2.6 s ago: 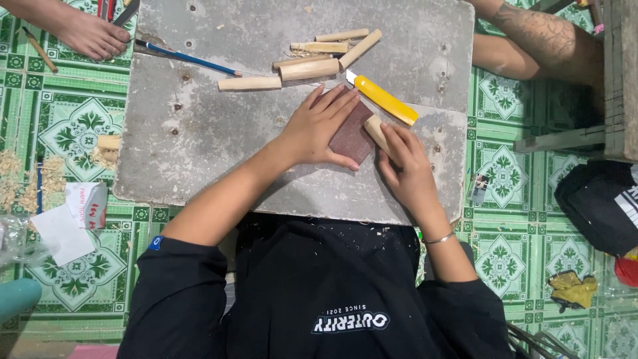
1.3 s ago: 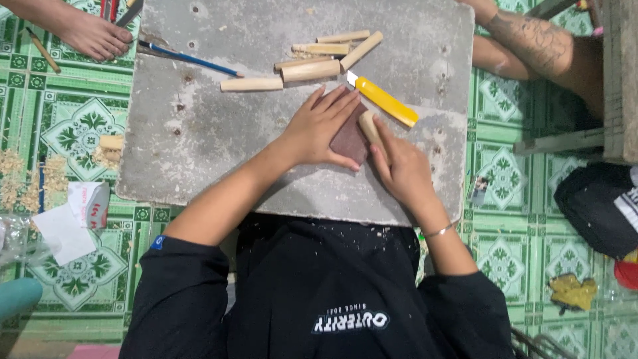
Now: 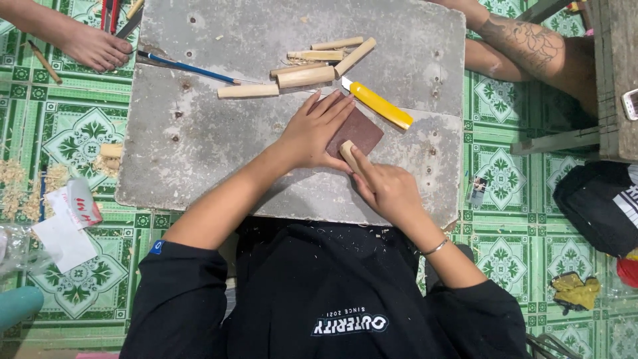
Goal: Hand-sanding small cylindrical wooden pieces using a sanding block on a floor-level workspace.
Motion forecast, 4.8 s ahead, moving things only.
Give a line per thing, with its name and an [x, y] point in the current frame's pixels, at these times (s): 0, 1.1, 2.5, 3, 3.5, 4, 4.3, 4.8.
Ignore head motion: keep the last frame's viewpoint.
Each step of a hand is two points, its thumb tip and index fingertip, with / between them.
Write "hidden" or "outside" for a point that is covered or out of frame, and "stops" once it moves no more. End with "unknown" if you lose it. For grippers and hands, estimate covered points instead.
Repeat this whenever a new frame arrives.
pale wooden cylinder piece: [356, 163] [371, 134] [360, 144] [354, 155] [369, 157] [382, 154] [381, 156] [379, 160]
right hand: [357, 179]/[352, 152] [371, 148]/[373, 118] [362, 158]/[360, 132] [358, 170]/[353, 144] [371, 167]/[366, 143] [401, 148]/[374, 159] [388, 159]/[362, 154] [382, 172]/[366, 154]

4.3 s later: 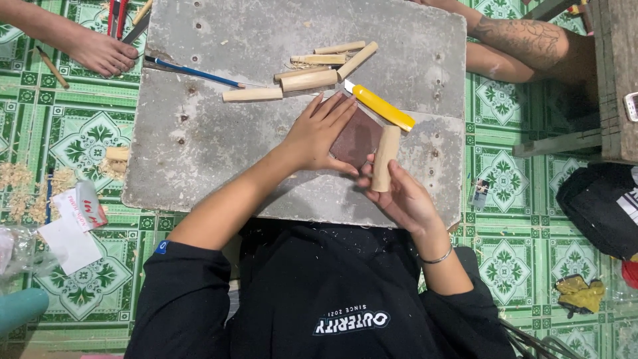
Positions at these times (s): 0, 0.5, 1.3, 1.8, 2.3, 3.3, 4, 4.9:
pale wooden cylinder piece: [385, 159] [383, 162] [366, 155] [365, 157] [361, 168] [361, 166] [393, 161] [388, 145]
right hand: [392, 162]/[366, 157] [385, 174]/[369, 157] [365, 168]/[368, 142] [367, 172]/[367, 143] [364, 185]/[361, 158] [365, 184]/[363, 158] [404, 172]/[397, 152] [386, 147]/[391, 131]

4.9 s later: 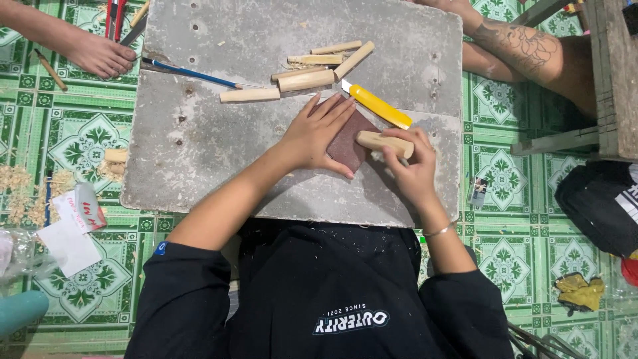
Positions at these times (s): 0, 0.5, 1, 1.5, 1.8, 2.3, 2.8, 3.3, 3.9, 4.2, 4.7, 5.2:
pale wooden cylinder piece: [385, 145] [392, 165] [382, 146] [374, 158] [381, 148] [375, 153] [369, 152] [369, 148] [377, 144] [372, 149] [391, 143] [392, 145]
right hand: [383, 147]/[388, 131] [380, 163]/[385, 162] [371, 150]/[380, 128] [364, 166]/[367, 146] [372, 158]/[372, 136] [365, 160]/[362, 143] [368, 164]/[363, 142] [364, 161]/[357, 144] [375, 158]/[364, 140] [370, 163]/[358, 150] [380, 153]/[387, 127] [395, 144]/[393, 135]

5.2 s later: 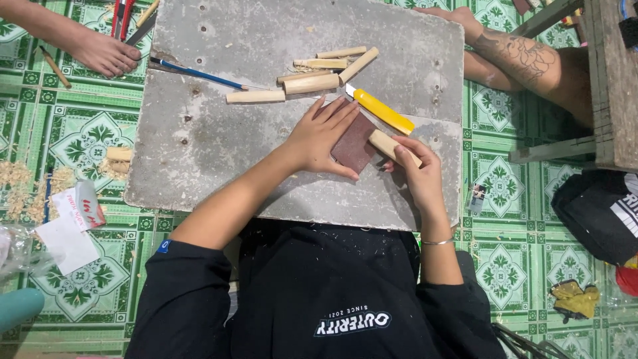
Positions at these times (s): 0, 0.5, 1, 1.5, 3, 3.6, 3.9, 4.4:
pale wooden cylinder piece: [395, 150] [398, 153] [388, 156] [380, 163] [404, 156] [392, 160] [378, 164] [376, 158]
right hand: [398, 149]/[395, 139] [393, 155]/[404, 138] [374, 163]/[377, 140] [366, 173]/[358, 154] [413, 152]/[399, 145] [374, 175]/[388, 153] [370, 174]/[367, 155] [373, 170]/[365, 151]

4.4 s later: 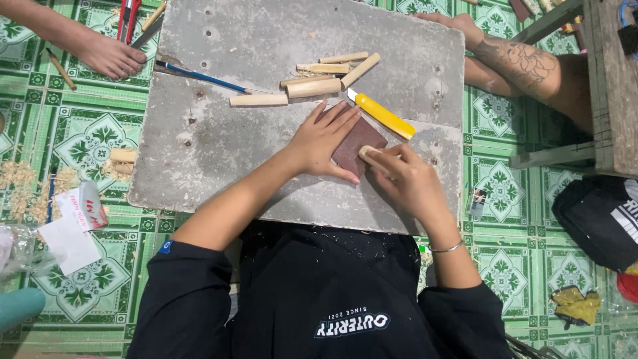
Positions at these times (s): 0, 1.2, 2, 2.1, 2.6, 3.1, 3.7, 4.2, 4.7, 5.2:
pale wooden cylinder piece: [377, 162] [368, 172] [382, 156] [372, 171] [385, 165] [388, 163] [385, 160] [397, 160] [404, 167] [394, 162]
right hand: [374, 174]/[366, 154] [359, 182]/[357, 163] [378, 161]/[378, 146] [367, 177]/[365, 163] [381, 172]/[381, 157] [384, 169]/[386, 153] [381, 168]/[382, 152] [407, 155]/[395, 147] [417, 155]/[389, 173] [387, 167]/[389, 151]

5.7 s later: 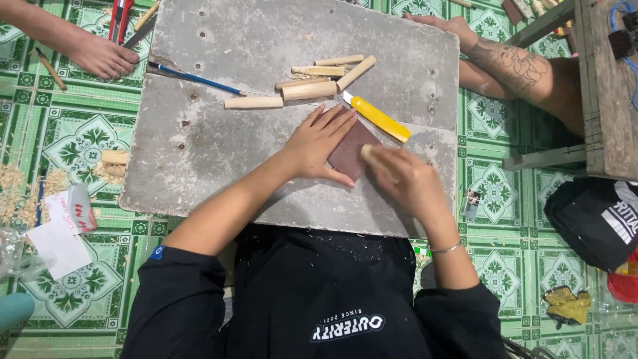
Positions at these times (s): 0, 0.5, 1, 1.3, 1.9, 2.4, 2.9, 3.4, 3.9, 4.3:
pale wooden cylinder piece: [380, 163] [384, 160] [374, 170] [377, 164] [382, 161] [365, 174] [370, 170] [382, 155] [378, 159] [374, 162]
right hand: [375, 173]/[368, 154] [382, 173]/[378, 151] [367, 181]/[363, 161] [370, 175]/[370, 154] [374, 170]/[374, 151] [364, 183]/[358, 167] [362, 182]/[361, 160] [379, 166]/[380, 146] [371, 172]/[372, 154] [368, 171]/[369, 155]

